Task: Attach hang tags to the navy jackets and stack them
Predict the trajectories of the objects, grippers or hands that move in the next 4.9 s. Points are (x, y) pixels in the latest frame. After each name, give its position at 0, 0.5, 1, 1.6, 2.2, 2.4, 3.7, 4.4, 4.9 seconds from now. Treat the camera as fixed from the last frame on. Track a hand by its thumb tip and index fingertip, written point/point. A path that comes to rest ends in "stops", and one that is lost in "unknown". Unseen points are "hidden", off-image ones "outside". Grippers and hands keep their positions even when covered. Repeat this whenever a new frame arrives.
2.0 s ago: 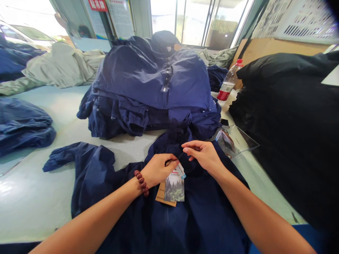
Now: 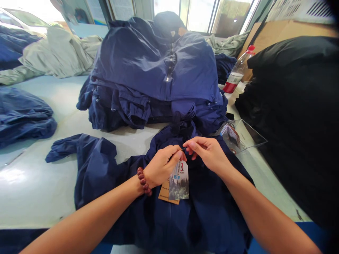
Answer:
bunch of paper hang tags: (177, 182) (177, 181) (178, 182) (178, 182) (177, 181) (177, 181) (177, 181) (177, 173) (177, 176)
left hand: (181, 152)/(185, 160) (181, 149)/(183, 160) (181, 149)/(184, 160) (181, 150)/(181, 161) (181, 150)/(183, 160) (181, 151)/(184, 160) (182, 150)/(183, 160) (179, 146)/(182, 146) (177, 150)/(181, 149)
right hand: (188, 144)/(184, 146) (188, 146)/(183, 142) (187, 145)/(183, 143) (187, 149)/(182, 145) (185, 150)/(181, 144) (185, 149)/(183, 149) (188, 149)/(183, 147) (183, 149)/(181, 151) (181, 150)/(180, 153)

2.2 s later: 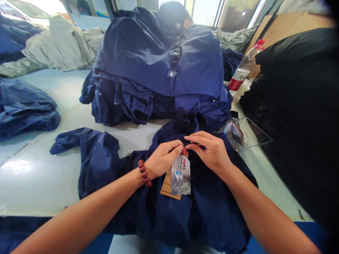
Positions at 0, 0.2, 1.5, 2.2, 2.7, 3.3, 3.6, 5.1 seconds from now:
bunch of paper hang tags: (179, 176) (179, 177) (178, 176) (178, 169) (179, 171) stops
left hand: (184, 146)/(185, 156) (184, 147)/(186, 156) (184, 146)/(185, 155) (181, 141)/(184, 142) (180, 146)/(183, 145) (184, 150)/(187, 149) (186, 151)/(189, 152) (184, 148)/(185, 150)
right hand: (188, 146)/(184, 139) (188, 145)/(185, 145) (190, 145)/(185, 143) (185, 145)/(184, 147) (184, 146)/(182, 149) (186, 147)/(187, 152) (187, 149)/(185, 152) (188, 143)/(183, 140)

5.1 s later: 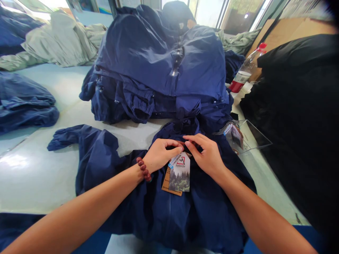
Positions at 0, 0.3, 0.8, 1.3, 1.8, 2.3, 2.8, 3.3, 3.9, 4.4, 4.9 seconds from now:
right hand: (188, 143)/(183, 140) (187, 149)/(182, 146) (187, 146)/(183, 149) (184, 148)/(183, 150) (184, 146)/(184, 149) (187, 146)/(184, 149) (188, 145)/(186, 145) (186, 146)/(185, 148) stops

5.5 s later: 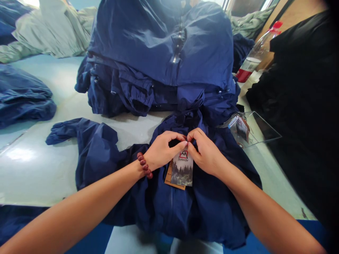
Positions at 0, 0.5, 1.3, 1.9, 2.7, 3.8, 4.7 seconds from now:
bunch of paper hang tags: (181, 169) (180, 170) (180, 168) (180, 168) (178, 171) (177, 158) (167, 169)
navy jacket: (172, 193) (172, 193) (172, 193) (172, 193) (172, 193) (164, 189) (148, 162)
left hand: (186, 143)/(186, 144) (184, 144)/(186, 146) (183, 141)/(184, 142) (184, 144)/(185, 145) (183, 146)/(184, 147) (158, 138)/(154, 132) (114, 153)/(127, 141)
right hand: (189, 144)/(189, 144) (189, 145)/(188, 146) (188, 141)/(188, 143) (193, 138)/(192, 139) (196, 136)/(194, 136) (197, 133)/(198, 136) (201, 155)/(195, 149)

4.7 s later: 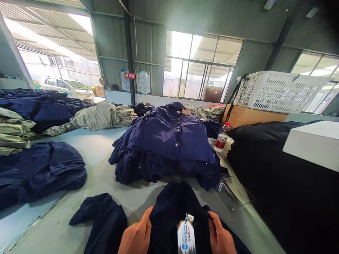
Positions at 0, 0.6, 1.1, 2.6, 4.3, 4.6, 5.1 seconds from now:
bunch of paper hang tags: (186, 238) (195, 178) hidden (180, 108) stops
navy jacket: (171, 229) (171, 171) (171, 140) (178, 130) stops
navy jacket: hidden hidden hidden hidden (138, 209) (137, 223) (147, 239)
small heap of navy jackets: (40, 171) (40, 171) (40, 171) (27, 191) outside outside outside
left hand: (146, 220)/(152, 208) (142, 137)/(150, 131) (178, 81)/(177, 81) (71, 195)/(70, 187) outside outside outside
right hand: (210, 221)/(205, 215) (223, 150)/(219, 145) (184, 85)/(190, 83) (88, 232)/(98, 207) (239, 207)/(242, 194) (144, 232)/(158, 195) (174, 192)/(171, 191)

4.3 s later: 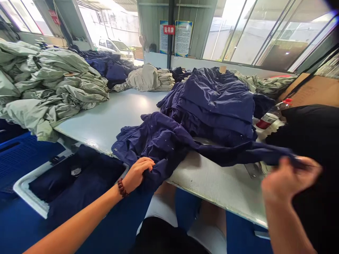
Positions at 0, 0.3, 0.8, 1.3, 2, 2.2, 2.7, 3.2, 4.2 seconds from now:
navy jacket: (183, 138) (178, 147) (183, 157) (245, 152) (217, 165) (217, 166) (214, 164) (218, 164) (216, 171)
small heap of navy jackets: (143, 150) (144, 157) (137, 149) (158, 152) (134, 135) (118, 124) (125, 119) stops
left hand: (146, 168)/(151, 172) (178, 186)/(190, 190) (141, 155)/(143, 146) (151, 164)/(151, 152) (151, 147)/(150, 140) (139, 128)/(134, 125) (195, 172)/(198, 152) (209, 159)/(205, 163) (199, 149)/(201, 149)
right hand: (263, 156)/(269, 150) (183, 152)/(192, 137) (207, 138)/(203, 138) (285, 125)/(273, 120) (199, 169)/(202, 161) (198, 168)/(200, 160) (202, 169)/(202, 172) (218, 195)/(235, 179) (246, 181)/(238, 173)

